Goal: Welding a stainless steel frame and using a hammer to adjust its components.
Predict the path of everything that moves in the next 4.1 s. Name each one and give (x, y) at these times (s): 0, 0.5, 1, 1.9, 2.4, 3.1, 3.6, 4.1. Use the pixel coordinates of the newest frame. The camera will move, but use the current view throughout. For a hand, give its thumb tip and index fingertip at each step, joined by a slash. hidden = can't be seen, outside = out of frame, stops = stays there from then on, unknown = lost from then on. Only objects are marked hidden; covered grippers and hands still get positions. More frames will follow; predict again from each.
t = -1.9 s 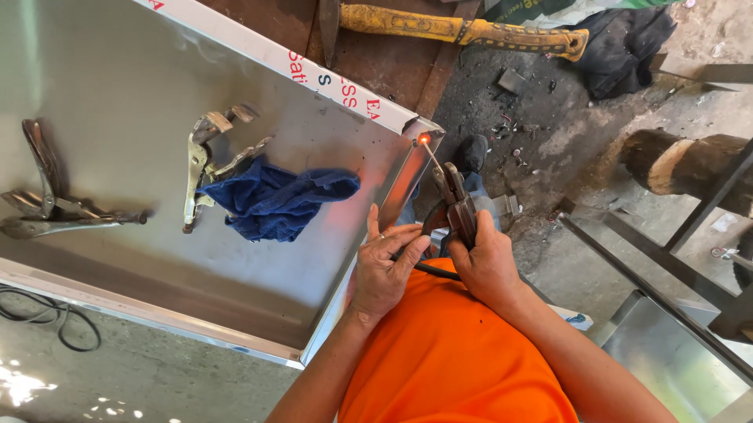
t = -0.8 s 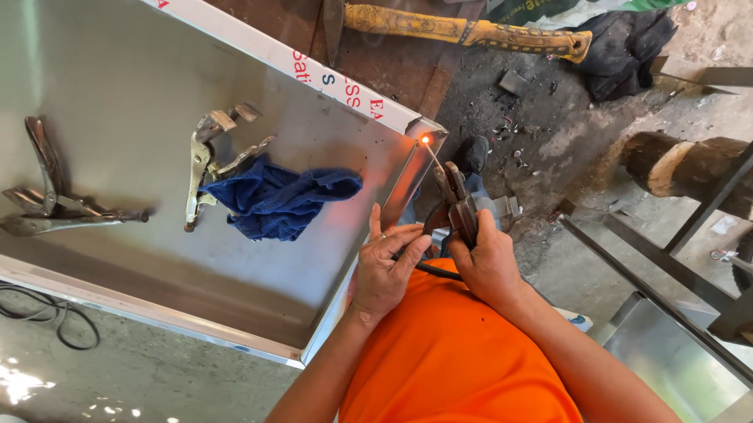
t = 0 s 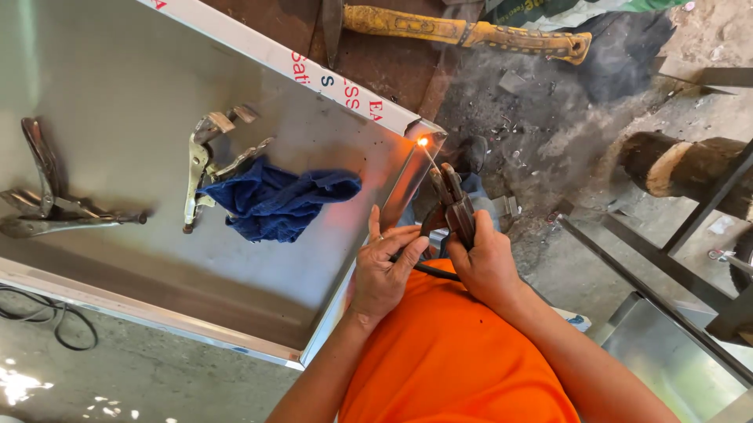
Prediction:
welding electrode holder: (456, 209) (456, 210) (456, 208) (455, 208) (455, 208) (453, 206) (424, 212) (357, 312)
left hand: (424, 242)/(425, 239) (425, 243)/(427, 240) (424, 241)/(426, 237) (423, 240)/(424, 238) (422, 239)/(425, 238) (421, 238)/(423, 236) (409, 247)/(415, 244) (352, 331)/(361, 305)
right hand: (454, 235)/(468, 226) (454, 236)/(469, 226) (453, 235)/(468, 225) (452, 234)/(467, 225) (453, 235)/(467, 224) (450, 233)/(464, 223) (434, 240)/(446, 222) (375, 316)/(365, 297)

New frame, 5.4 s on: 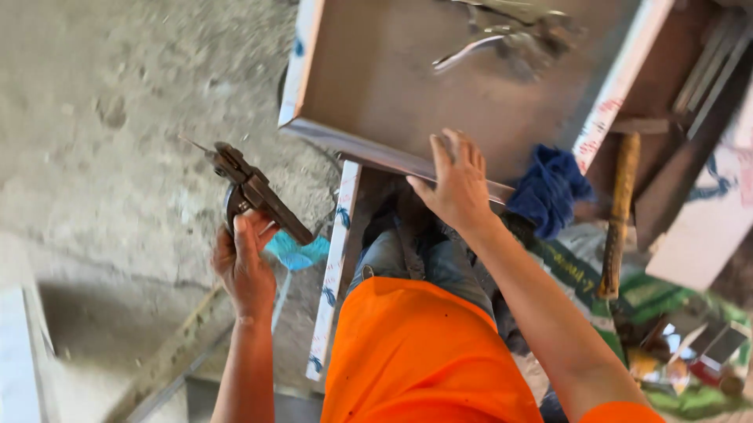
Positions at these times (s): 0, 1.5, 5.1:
welding electrode holder: (256, 192) (18, 175) hidden
left hand: (239, 223)/(254, 213) outside/(45, 229) unknown
right hand: (419, 178)/(437, 139) (393, 169)/(404, 139) (540, 253)/(534, 259)

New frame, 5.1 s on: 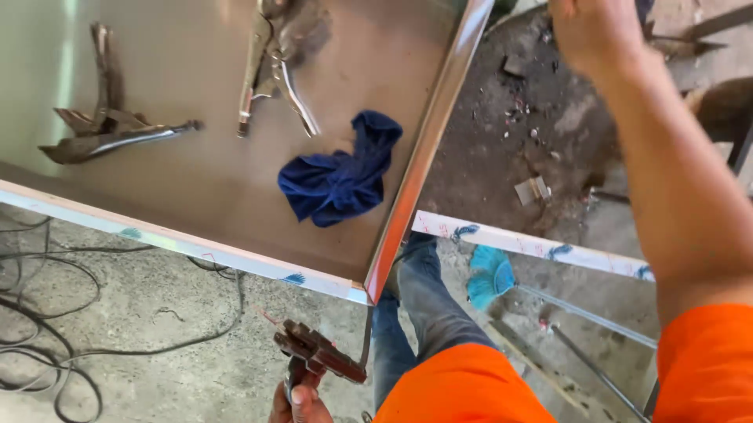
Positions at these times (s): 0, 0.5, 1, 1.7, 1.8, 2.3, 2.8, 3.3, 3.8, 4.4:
welding electrode holder: hidden (315, 379) (315, 383) (331, 371) (331, 371) (320, 398) outside (466, 394) (491, 409) (450, 391)
yellow-handled hammer: hidden hidden (531, 129) (498, 111) (503, 105) (439, 170) (473, 310) hidden hidden hidden

